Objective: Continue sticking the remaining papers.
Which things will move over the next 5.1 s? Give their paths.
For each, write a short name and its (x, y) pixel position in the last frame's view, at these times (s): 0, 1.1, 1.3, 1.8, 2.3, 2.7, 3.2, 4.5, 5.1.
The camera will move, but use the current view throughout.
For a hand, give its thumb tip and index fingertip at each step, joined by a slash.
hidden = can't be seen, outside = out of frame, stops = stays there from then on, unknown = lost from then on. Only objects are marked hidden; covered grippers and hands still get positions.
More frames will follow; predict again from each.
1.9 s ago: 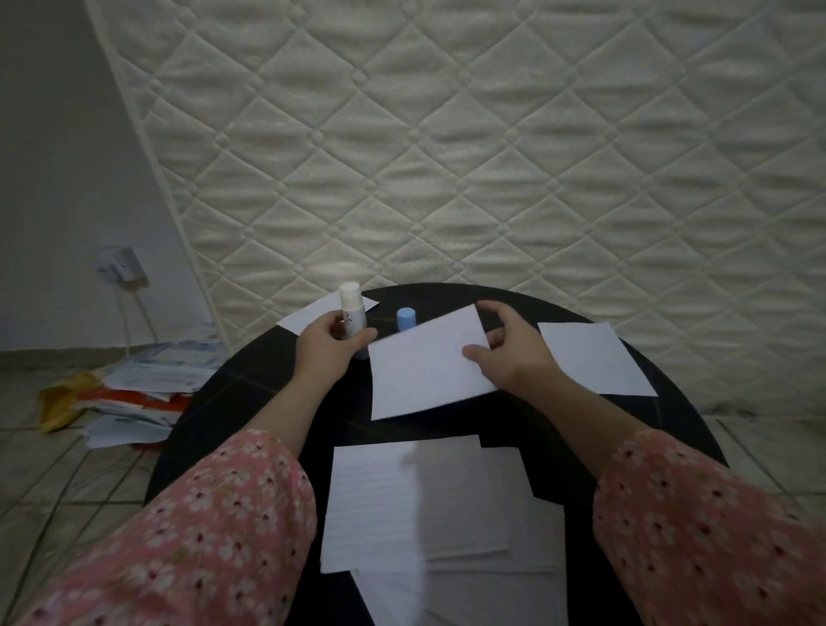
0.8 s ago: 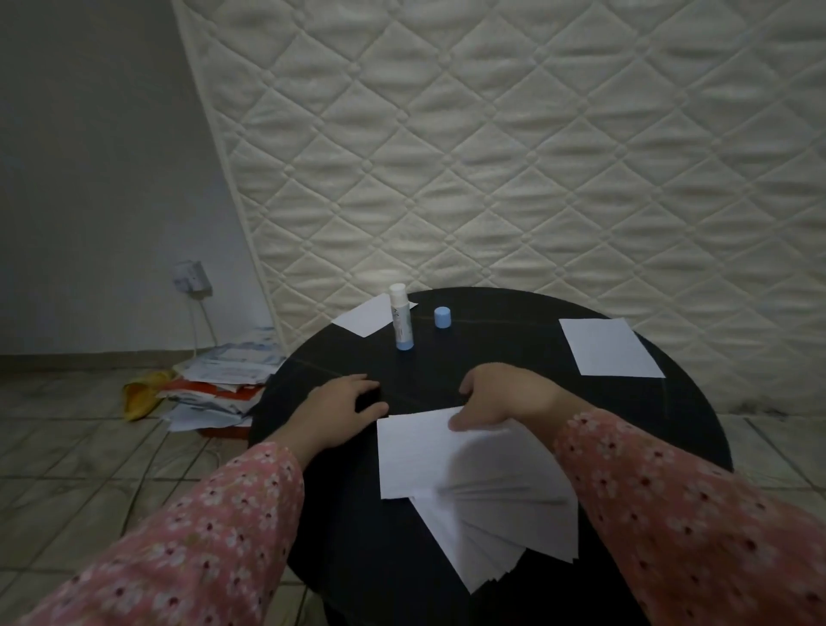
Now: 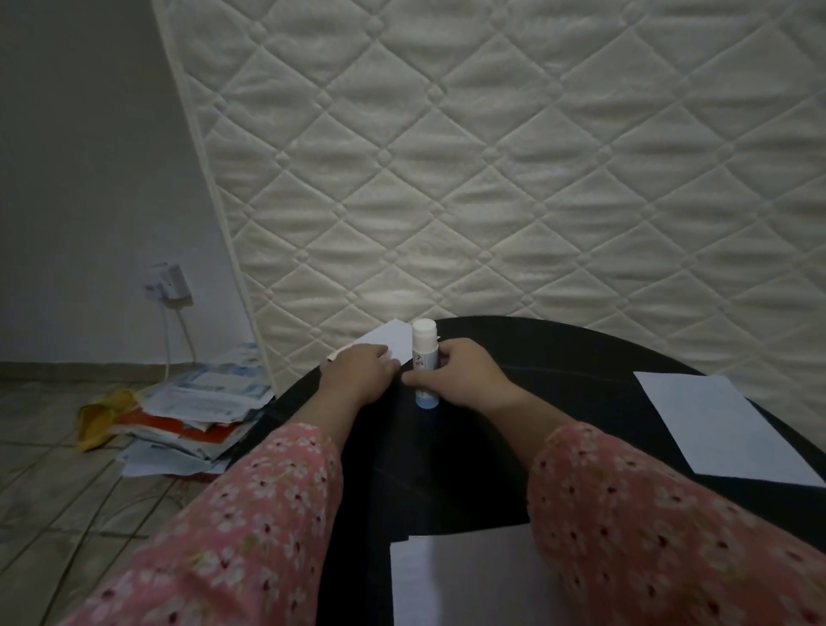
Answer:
white and blue glue stick: (426, 364) (573, 409) (571, 399) (506, 366) (575, 435) (585, 446) (521, 426) (524, 377) (546, 383)
white paper sheet: (386, 341) (523, 459) (539, 470) (546, 473) (608, 513) stops
left hand: (395, 360)/(386, 350) (493, 475)/(502, 444) (537, 459)/(530, 404) (499, 366)/(482, 347) (582, 420)/(563, 363) (590, 432)/(581, 377) (531, 420)/(518, 354) (544, 380)/(505, 343) (563, 389)/(540, 341)
right hand: (404, 379)/(420, 372) (535, 417)/(546, 404) (537, 396)/(537, 397) (597, 474)/(568, 434) (580, 480)/(570, 436) (579, 477)/(571, 431) (575, 475)/(569, 447) (564, 484)/(555, 439) (570, 469)/(562, 444)

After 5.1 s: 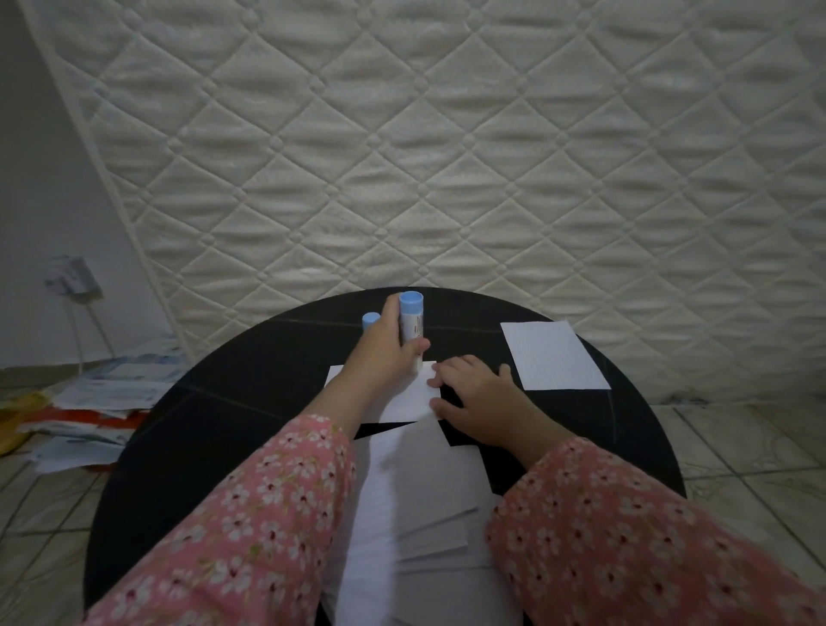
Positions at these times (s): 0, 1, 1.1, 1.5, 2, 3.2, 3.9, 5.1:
white and blue glue stick: (412, 332) (330, 334) (321, 330) (292, 285) (385, 334) (371, 347) (387, 308) (356, 294)
white paper sheet: (398, 398) (398, 398) (398, 398) (380, 369) (413, 366) stops
left hand: (427, 337)/(411, 300) (347, 339)/(325, 301) (337, 329)/(311, 299) (309, 275)/(272, 261) (403, 336)/(385, 296) (385, 356)/(376, 308) (402, 308)/(377, 279) (367, 289)/(330, 254)
right hand: (432, 397)/(431, 381) (431, 396)/(429, 381) (432, 397)/(429, 381) (415, 384)/(424, 383) (423, 389)/(431, 386) (429, 389)/(429, 389) (428, 377)/(434, 347) (428, 380)/(431, 351)

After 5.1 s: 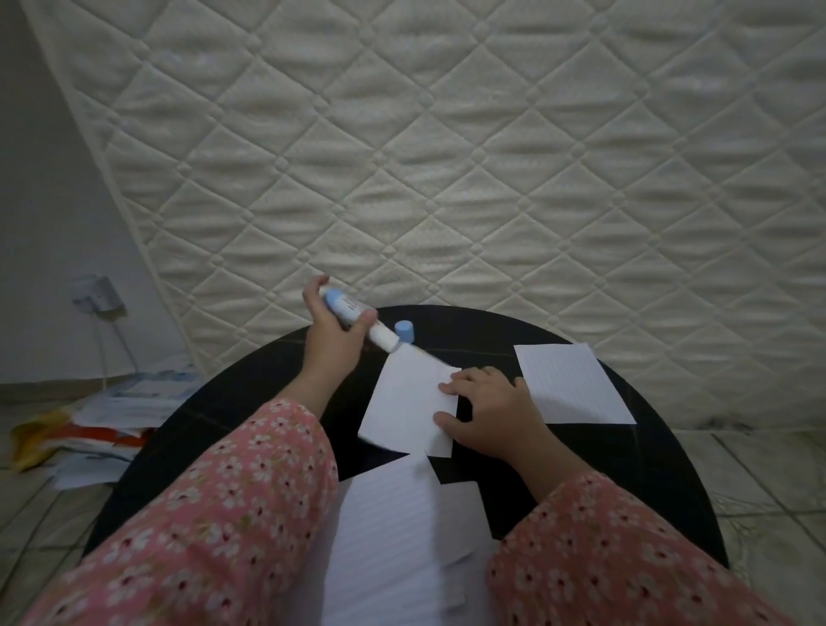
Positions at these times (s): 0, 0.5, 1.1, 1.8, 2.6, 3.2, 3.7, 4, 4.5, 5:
white and blue glue stick: (359, 319) (311, 343) (310, 359) (302, 358) stops
white paper sheet: (412, 403) (412, 403) (415, 412) (431, 408) (408, 427) (408, 427) (408, 427) hidden hidden hidden
white paper sheet: (573, 383) (573, 383) (573, 383) (587, 379) (406, 376) (417, 385) (413, 395) (416, 400) (416, 399) (419, 409)
left hand: (371, 312)/(334, 277) (342, 341)/(333, 333) (338, 355)/(318, 356) (416, 411)/(413, 385) (377, 329)/(383, 359) (383, 383)/(367, 365) (369, 395)/(370, 389) (373, 402)/(369, 397) (412, 393)/(420, 364) (398, 394)/(387, 368)
right hand: (435, 411)/(440, 378) (434, 412)/(439, 379) (448, 406)/(441, 377) (510, 388)/(517, 354) (447, 399)/(419, 365) (459, 378)/(472, 359) (457, 379)/(467, 367) (459, 385)/(470, 370) (412, 403)/(414, 370) (420, 411)/(446, 369)

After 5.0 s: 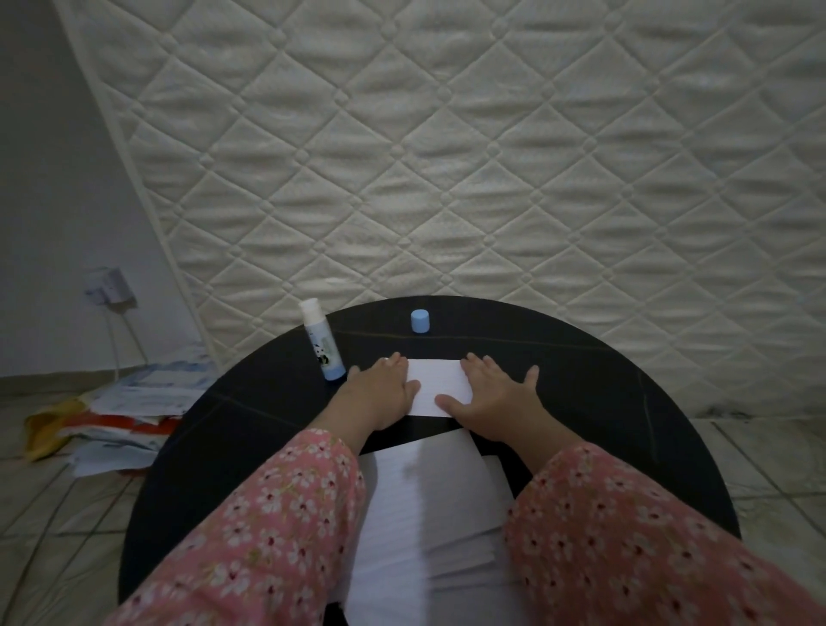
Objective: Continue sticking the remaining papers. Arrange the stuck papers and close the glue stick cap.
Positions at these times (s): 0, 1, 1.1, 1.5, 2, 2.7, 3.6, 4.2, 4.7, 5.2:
white and blue glue stick: (323, 339) (323, 339) (323, 339) (298, 349) (275, 359) (301, 356) stops
white paper sheet: (434, 387) (434, 387) (434, 387) (422, 394) (423, 391) (423, 391) (435, 359) (410, 499) (428, 491) hidden
stack of white lined papers: (435, 536) (435, 536) (435, 536) (435, 536) (435, 536) (435, 536) (435, 536) (435, 536) (431, 523) (418, 460)
left hand: (417, 378)/(404, 354) (419, 399)/(417, 368) (413, 404)/(416, 373) (306, 357)/(269, 345) (292, 367)/(274, 361) (311, 331)/(266, 308) (402, 359)/(369, 328) (369, 485)/(369, 436) (419, 509)/(397, 430) (411, 472)/(371, 418)
right hand: (439, 394)/(462, 355) (480, 394)/(465, 370) (484, 399)/(465, 370) (443, 388)/(439, 364) (426, 404)/(424, 379) (437, 380)/(437, 360) (461, 354)/(490, 305) (450, 496)/(452, 434) outside/(444, 437) (478, 556)/(471, 410)

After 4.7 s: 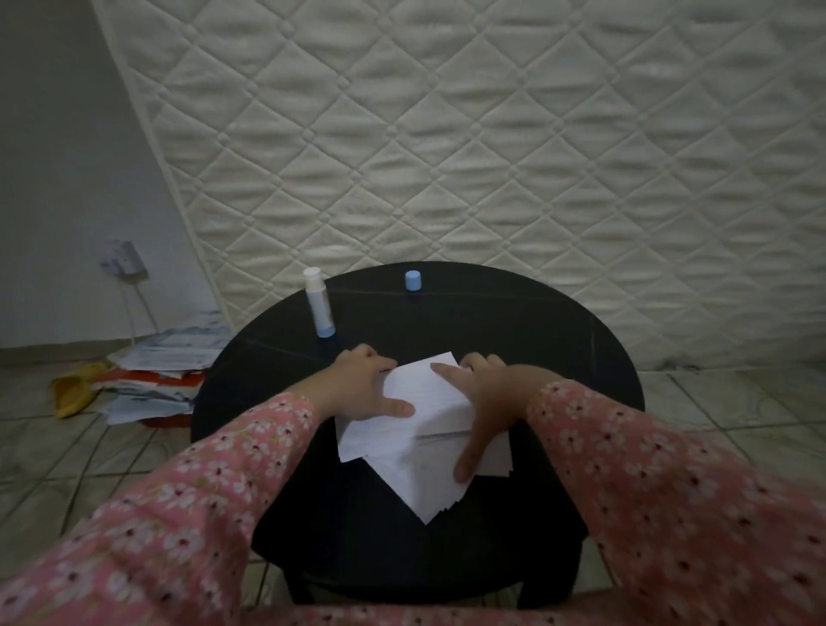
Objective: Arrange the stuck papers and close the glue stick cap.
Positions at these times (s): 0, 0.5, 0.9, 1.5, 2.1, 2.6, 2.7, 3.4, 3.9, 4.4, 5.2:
white and blue glue stick: (319, 302) (319, 302) (319, 302) (319, 302) (319, 302) (319, 302) (319, 302) (319, 302) (319, 297) (364, 289) (415, 289)
stack of white lined papers: (423, 436) (412, 391) (422, 380) (414, 384) (408, 323) (418, 306) (417, 306) (423, 320) (434, 341) (446, 333) (444, 339)
left hand: (414, 408)/(396, 359) (408, 386)/(374, 353) (400, 379)/(367, 373) (398, 379)/(361, 359) (405, 333)/(387, 325) (403, 306)/(393, 284) (406, 307)/(392, 280) (398, 309)/(389, 304) (336, 311)/(300, 300) (378, 302)/(359, 291) (403, 313)/(413, 329)
right hand: (459, 474)/(433, 359) (458, 434)/(454, 341) (468, 360)/(484, 365) (423, 383)/(464, 364) (433, 333)/(466, 285) (437, 298)/(454, 268) (440, 297)/(458, 265) (452, 300)/(448, 295) (455, 318)/(458, 313) (458, 305)/(475, 290) (408, 282)/(398, 276)

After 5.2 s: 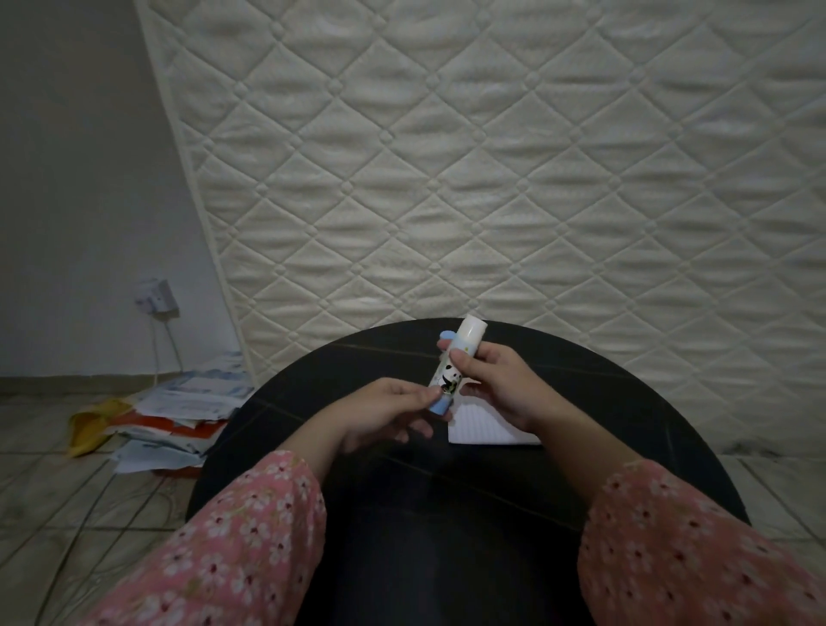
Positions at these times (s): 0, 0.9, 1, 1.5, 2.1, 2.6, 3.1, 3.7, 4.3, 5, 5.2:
white and blue glue stick: (456, 364) (469, 379) (471, 378) (480, 370) (478, 366) (486, 364) (475, 376) (479, 378) (482, 378) stops
left hand: (441, 392)/(451, 409) (447, 410)/(459, 430) (448, 410)/(457, 429) (448, 404)/(460, 425) (466, 418)/(462, 412) (469, 417)/(457, 405) (466, 435)/(457, 421) (462, 421)/(467, 433) (448, 409)/(467, 422) (465, 437)/(460, 417) (459, 413)/(465, 424)
right hand: (448, 354)/(437, 346) (458, 365)/(448, 371) (461, 366)/(451, 369) (469, 355)/(460, 353) (470, 352)/(461, 352) (481, 351)/(472, 344) (467, 365)/(456, 355) (471, 364)/(456, 352) (473, 364)/(462, 351) (485, 366)/(471, 351) (485, 357)/(469, 345)

